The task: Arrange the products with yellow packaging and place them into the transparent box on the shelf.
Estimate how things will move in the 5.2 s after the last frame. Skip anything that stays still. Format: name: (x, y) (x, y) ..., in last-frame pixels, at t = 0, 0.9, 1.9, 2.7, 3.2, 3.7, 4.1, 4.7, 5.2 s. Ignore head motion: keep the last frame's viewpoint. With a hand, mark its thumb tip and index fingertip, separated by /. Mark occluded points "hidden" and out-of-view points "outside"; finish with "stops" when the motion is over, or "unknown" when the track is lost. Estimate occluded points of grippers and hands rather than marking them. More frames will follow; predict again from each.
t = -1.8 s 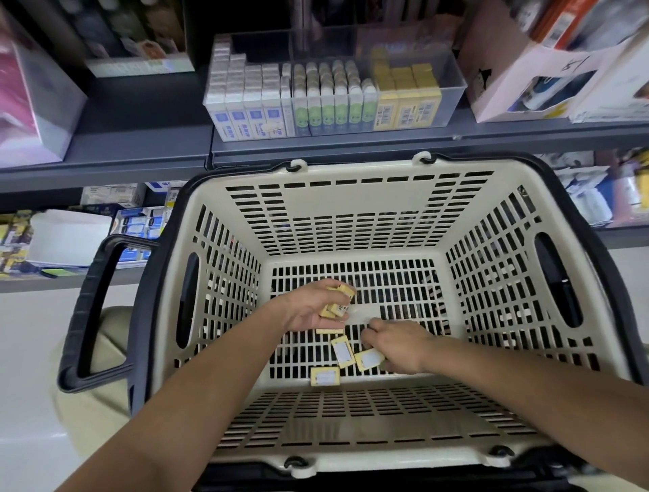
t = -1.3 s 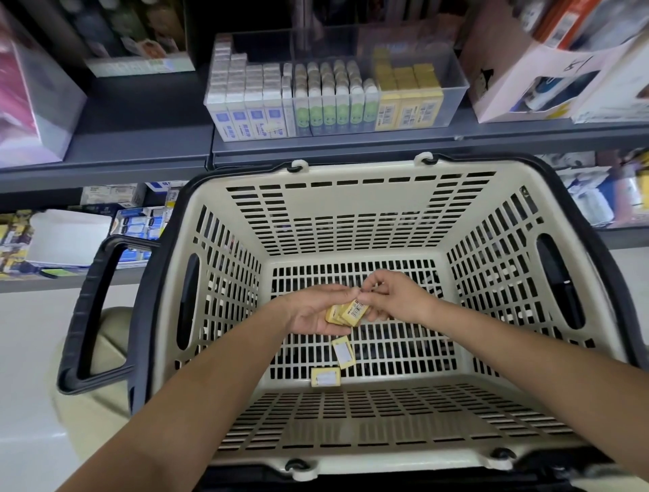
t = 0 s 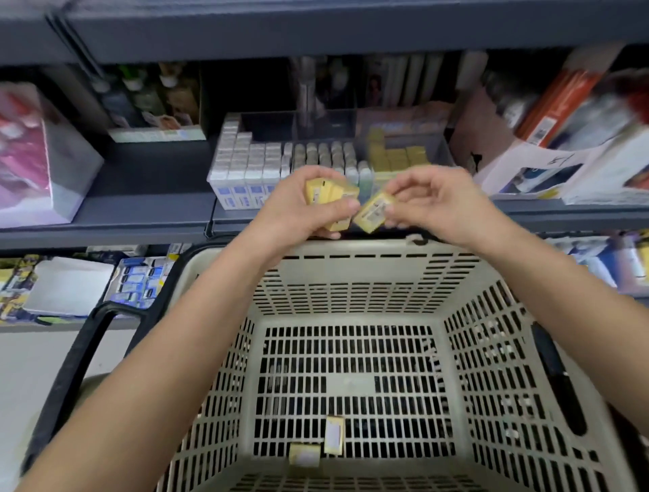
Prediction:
small yellow eraser: (374, 212) (376, 131) hidden hidden hidden hidden hidden hidden hidden
bunch of yellow erasers: (330, 197) (310, 191) (325, 184) (323, 191) (322, 191) (326, 189) (331, 183) (332, 182) (345, 180)
small yellow eraser: hidden hidden hidden (377, 116) (373, 118) (374, 130) stops
small yellow eraser: hidden hidden hidden hidden hidden hidden (350, 179) (391, 143) (393, 144)
left hand: (355, 201)/(344, 178) (334, 187)/(321, 167) (346, 181)/(338, 166) (339, 180)/(337, 170) (339, 180)/(337, 170) (339, 184)/(336, 171) (347, 177)/(351, 171) (337, 182)/(344, 166) (345, 183)/(347, 163)
right hand: (384, 205)/(386, 191) (375, 120)/(368, 121) (340, 178)/(329, 167) (387, 107)/(386, 99) (380, 107)/(381, 99) (376, 114)/(375, 115) (351, 174)/(339, 167) (395, 130)/(392, 137) (389, 114)/(380, 124)

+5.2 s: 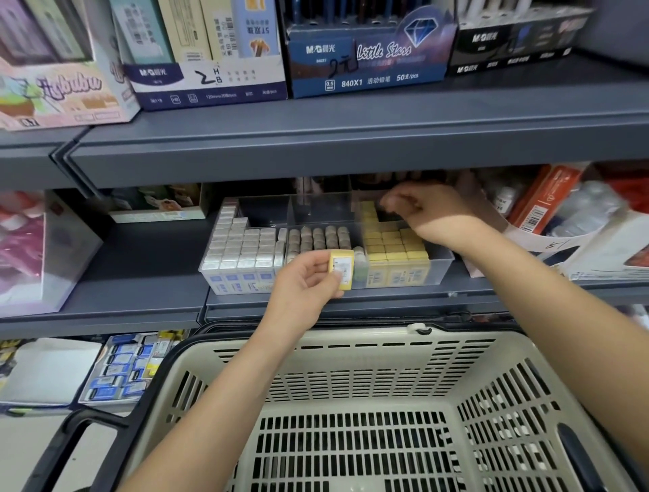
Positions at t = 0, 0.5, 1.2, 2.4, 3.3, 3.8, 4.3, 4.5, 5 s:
bunch of yellow erasers: (342, 269) (359, 237) (400, 192) hidden hidden hidden hidden hidden hidden
small yellow eraser: hidden hidden hidden outside outside (353, 459) (386, 378) (394, 349) (397, 204)
small yellow eraser: hidden hidden hidden outside outside outside (337, 391) (353, 335) (326, 267)
left hand: (342, 271)/(343, 253) (333, 250)/(337, 241) (320, 261)/(303, 257) outside/(343, 481) outside outside (344, 382)/(351, 371) (351, 325)/(355, 313) (331, 267)/(332, 255)
right hand: (382, 201)/(374, 209) (374, 227)/(362, 222) (406, 181)/(403, 180) (357, 481)/(353, 457) outside (357, 450)/(361, 452) (395, 377)/(386, 366) (406, 348)/(398, 338) (402, 197)/(395, 191)

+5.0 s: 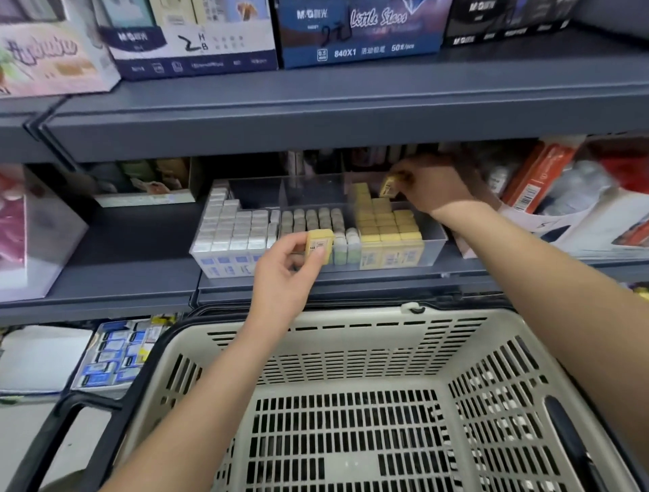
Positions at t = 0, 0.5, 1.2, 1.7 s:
small yellow eraser: (390, 186) (379, 196) (379, 197) hidden
small yellow eraser: (319, 246) (321, 244) (385, 178) (378, 192)
left hand: (324, 248)/(325, 235) (321, 250)/(322, 232) (315, 258)/(301, 225) (319, 261)/(301, 226)
right hand: (396, 178)/(388, 172) (380, 180)/(375, 183) (402, 164)/(395, 157) (382, 186)/(375, 190)

